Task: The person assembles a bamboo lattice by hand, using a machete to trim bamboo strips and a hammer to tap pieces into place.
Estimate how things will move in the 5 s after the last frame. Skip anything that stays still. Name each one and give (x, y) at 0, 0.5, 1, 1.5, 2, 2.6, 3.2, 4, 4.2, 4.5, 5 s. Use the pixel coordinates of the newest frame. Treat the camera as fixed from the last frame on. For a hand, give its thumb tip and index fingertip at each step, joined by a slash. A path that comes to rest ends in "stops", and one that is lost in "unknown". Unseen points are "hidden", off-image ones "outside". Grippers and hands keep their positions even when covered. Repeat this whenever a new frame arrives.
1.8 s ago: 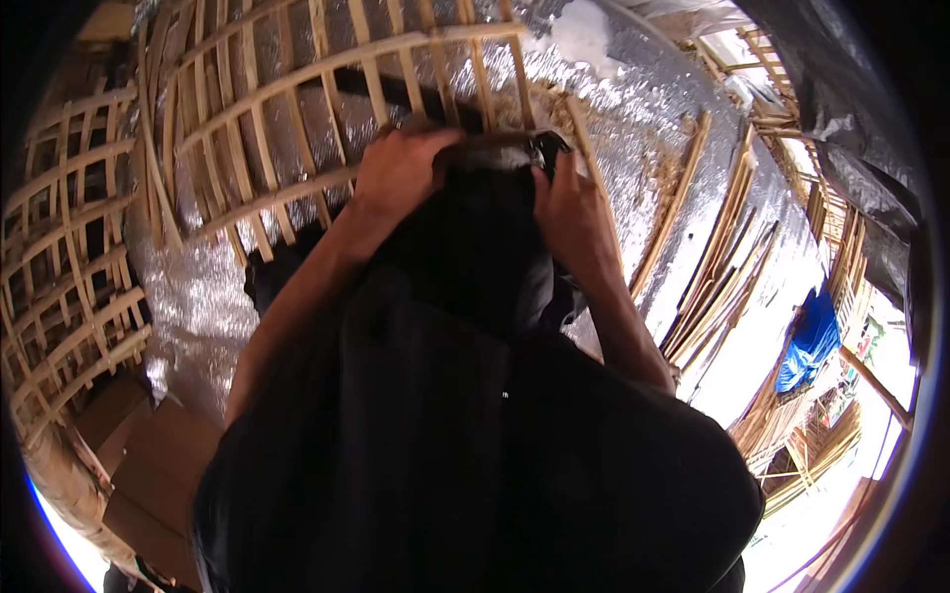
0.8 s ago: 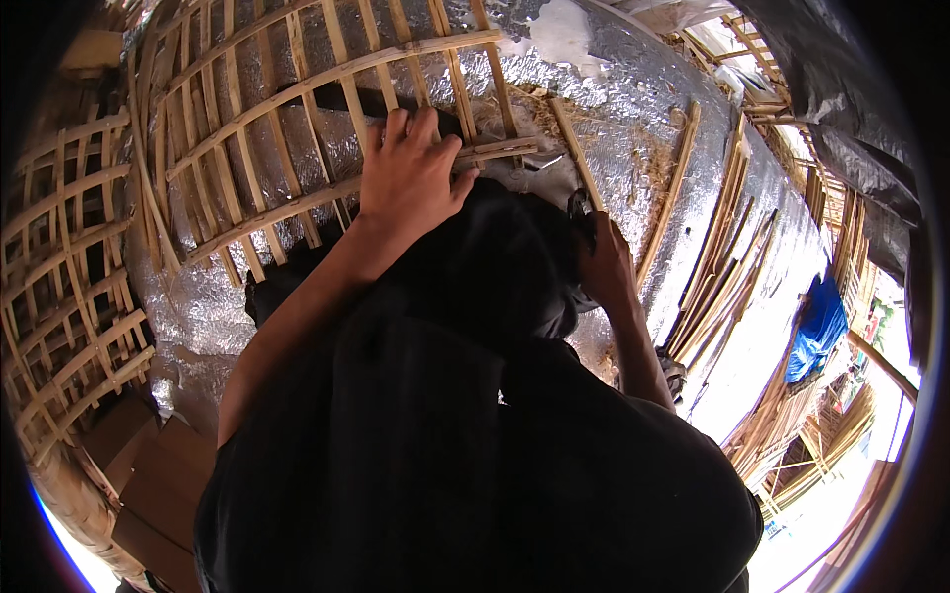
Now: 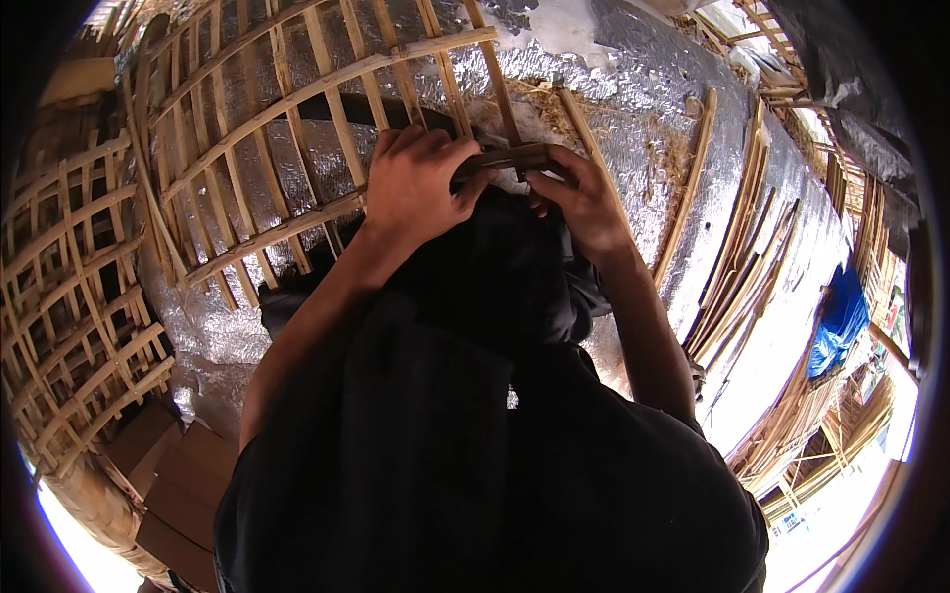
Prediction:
black claw hammer: hidden hidden hidden hidden hidden hidden (594, 212) (541, 186) (550, 161) (556, 177) (533, 166)
left hand: (484, 172)/(471, 156) (496, 170)/(487, 165) (503, 165)/(501, 164) (490, 170)/(493, 164) (489, 165)/(486, 154) (490, 156)/(492, 150) (465, 176)/(452, 131) (427, 182)/(414, 169) (430, 183)/(415, 173) (434, 178)/(418, 168) (429, 175)/(415, 168)
right hand: (526, 183)/(525, 156) (524, 177)/(520, 166) (528, 176)/(528, 156) (517, 180)/(524, 163) (518, 157)/(515, 155) (514, 160)/(512, 153) (590, 218)/(608, 198) (540, 205)/(550, 165) (549, 188)/(566, 155) (555, 187)/(574, 158) (541, 174)/(560, 150)

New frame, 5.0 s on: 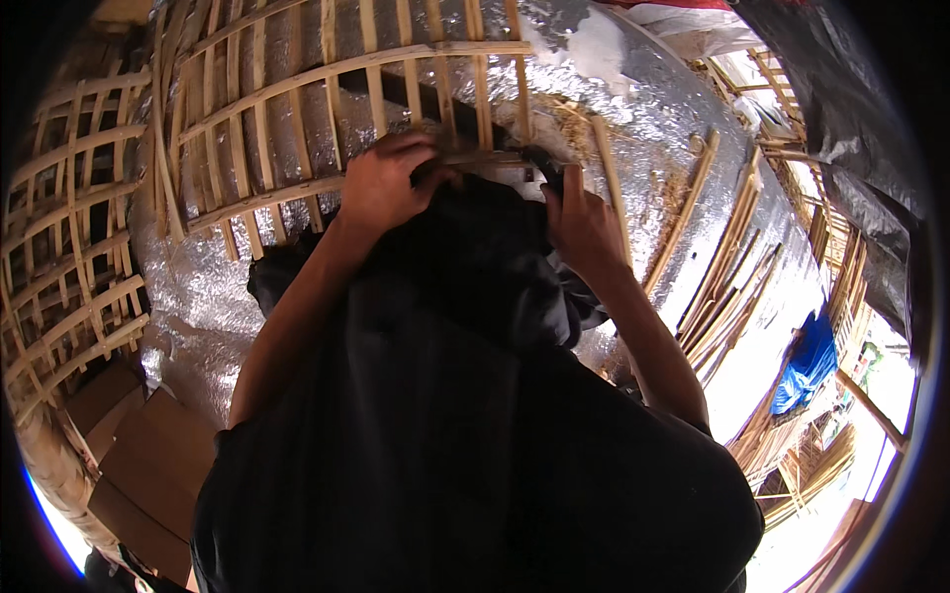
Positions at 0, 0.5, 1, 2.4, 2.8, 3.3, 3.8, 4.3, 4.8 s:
black claw hammer: (549, 175) (558, 267) (562, 189) (540, 181) (567, 181) (527, 165) (564, 154) (563, 151) (509, 206)
bamboo lattice panel: (341, 77) (354, 66) (361, 71) (355, 73) (347, 76) stops
left hand: (447, 170)/(435, 160) (478, 156)/(462, 144) (488, 165)/(473, 152) (486, 156)/(472, 144) (482, 161)/(465, 151) (480, 164)/(474, 156) (527, 248)/(530, 245) (493, 174)/(519, 185) (504, 175)/(520, 184)
right hand: (557, 184)/(576, 165) (540, 281)/(560, 254) (547, 204)/(563, 197) (518, 203)/(526, 199) (528, 185)/(559, 180) (514, 171)/(530, 167) (538, 164)/(560, 157) (538, 164)/(555, 154) (529, 226)/(537, 187)

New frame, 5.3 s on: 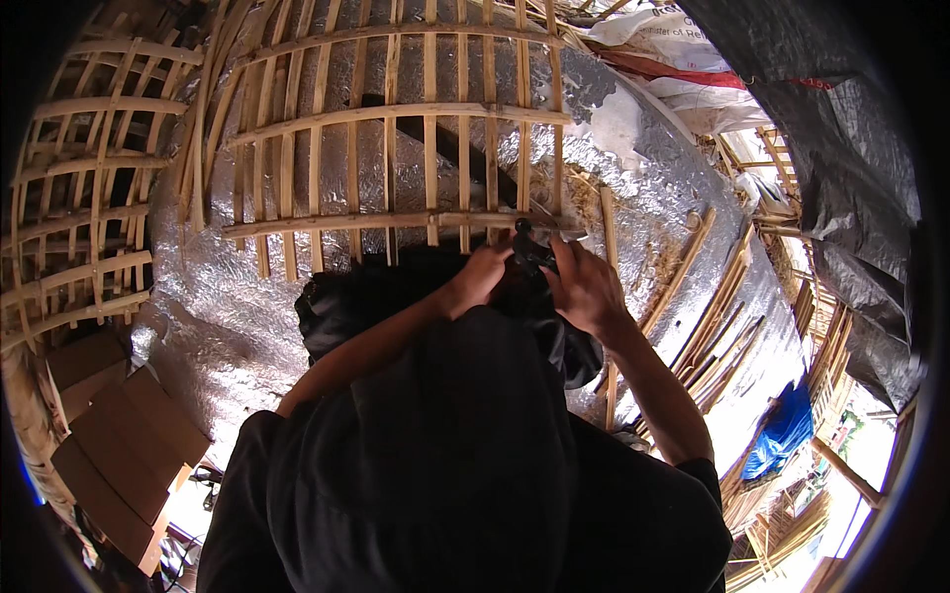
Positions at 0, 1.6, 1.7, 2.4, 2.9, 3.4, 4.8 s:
black claw hammer: (531, 255) (558, 239) (567, 242) (559, 237) (593, 217) (582, 239) (587, 172)
bamboo lattice panel: (395, 113) (403, 109) (407, 104) (407, 104) (405, 100) (413, 100) (421, 94)
left hand: (516, 257)/(526, 243) (526, 214)/(538, 230) (527, 216)/(539, 231) (531, 207)/(541, 226) (529, 213)/(546, 234) (534, 222)/(544, 243) (208, 146)/(197, 149)
right hand: (549, 274)/(556, 240) (563, 259)/(573, 228) (563, 264)/(574, 233) (553, 247)/(567, 227) (565, 234)/(574, 216) (561, 240)/(573, 233) (564, 188)/(587, 185)

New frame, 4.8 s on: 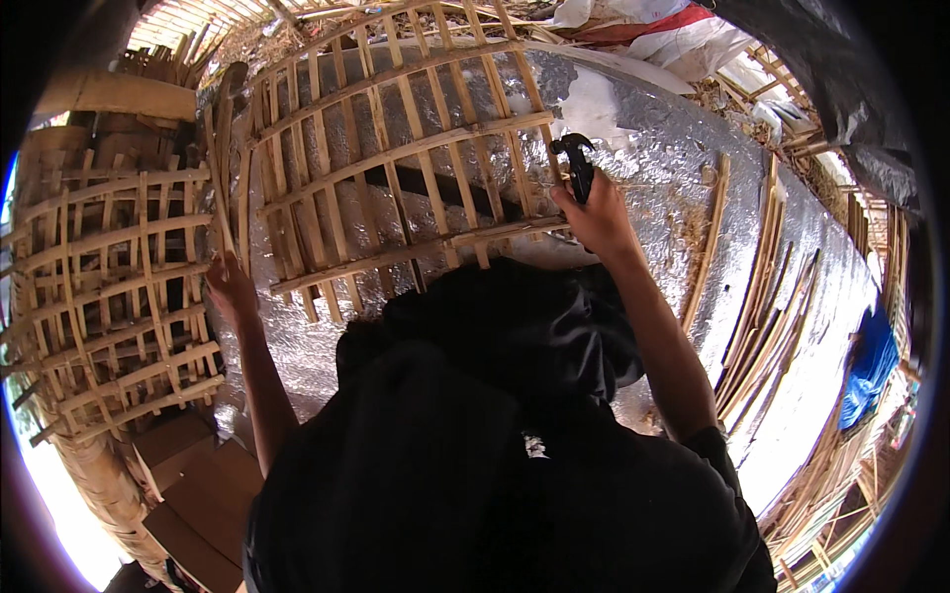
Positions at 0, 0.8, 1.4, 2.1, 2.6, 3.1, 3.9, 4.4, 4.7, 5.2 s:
black claw hammer: (577, 166) (616, 151) (602, 244) (627, 231) (560, 231) (630, 227) (582, 234) (550, 237) (545, 233) (556, 229)
bamboo lattice panel: (398, 151) (419, 136) (432, 135) (436, 137) (434, 136) (434, 138) (436, 137) (433, 144) stops
loose bamboo strip: (243, 200) (270, 159) (273, 188) stops
left hand: (237, 249)/(229, 254) (280, 229)/(291, 232) (490, 233)/(482, 208) (503, 237)/(498, 221) (503, 227)/(495, 217) (506, 238)/(498, 227) (502, 242)/(500, 224) (507, 238)/(499, 223) stops
right hand: (559, 191)/(584, 178) (596, 176)/(621, 162) (590, 257)/(592, 256) (591, 253)/(590, 246) (554, 245)/(567, 240) (602, 239)/(603, 236) (549, 256)/(565, 233) (560, 253)/(571, 239) (555, 261)/(564, 243) (551, 250)/(563, 236)

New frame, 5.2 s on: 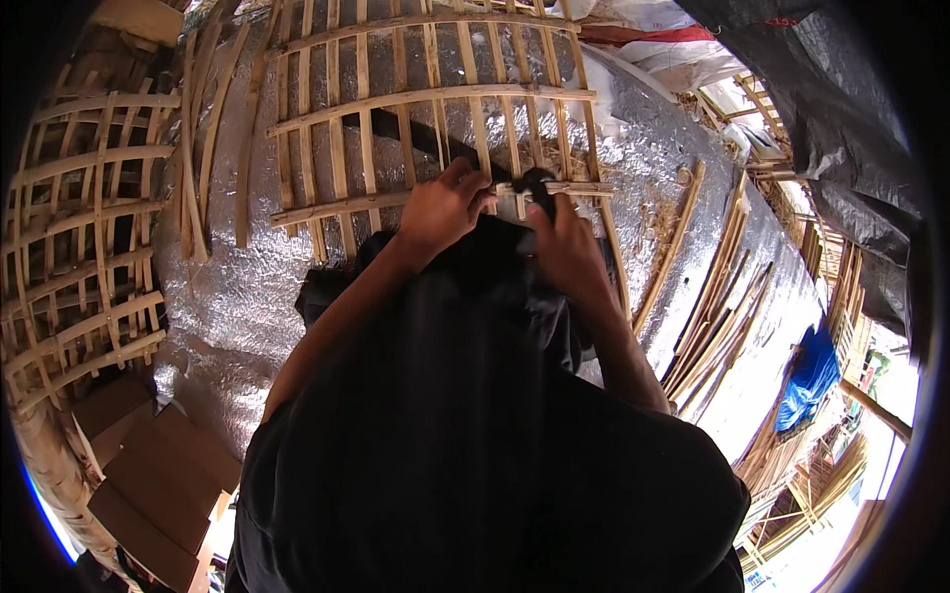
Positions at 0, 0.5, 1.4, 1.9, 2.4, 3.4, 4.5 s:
black claw hammer: (540, 196) (649, 195) (585, 214) (585, 210) (539, 219) (553, 214) (601, 185)
bamboo lattice panel: (430, 96) (427, 95) (421, 98) (421, 95) (416, 100) (416, 98) (410, 95)
left hand: (492, 198)/(486, 184) (490, 193)/(480, 182) (460, 206)/(454, 193) (463, 196)/(457, 185) (451, 208)/(445, 196) (460, 201)/(454, 190) (453, 202)/(452, 187)
right hand: (533, 215)/(546, 203) (621, 208)/(618, 212) (572, 230)/(586, 225) (561, 235)/(573, 221) (540, 238)/(554, 232) (556, 231)/(570, 222) (562, 199)/(598, 191)

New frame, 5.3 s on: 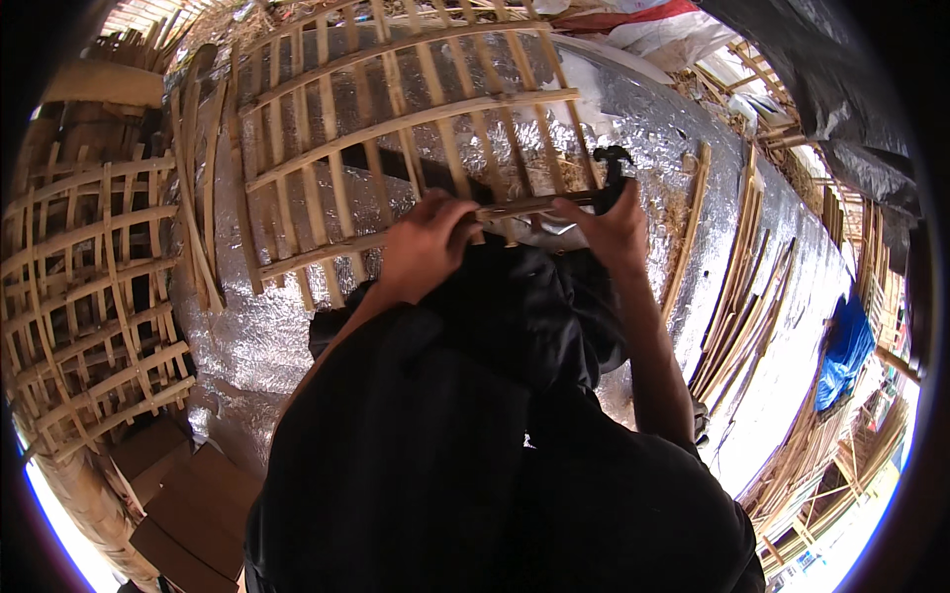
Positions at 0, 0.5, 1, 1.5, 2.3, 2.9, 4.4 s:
black claw hammer: (612, 178) (629, 172) (634, 164) (647, 177) (600, 231) (616, 235) (587, 208)
bamboo lattice panel: (404, 122) (428, 127) (437, 120) (449, 122) (450, 122) (449, 127) (435, 133)
left hand: (477, 231)/(476, 204) (254, 231)/(260, 237) (263, 218)/(277, 220) (287, 217)/(309, 218) (476, 236)/(469, 227) (475, 240)/(471, 230) (459, 240)/(449, 226)
right hand: (557, 206)/(609, 186) (594, 183)/(626, 184) (604, 183)/(634, 174) (615, 191)/(642, 187) (567, 251)/(573, 242) (561, 253)/(570, 241) (568, 226)/(591, 209)

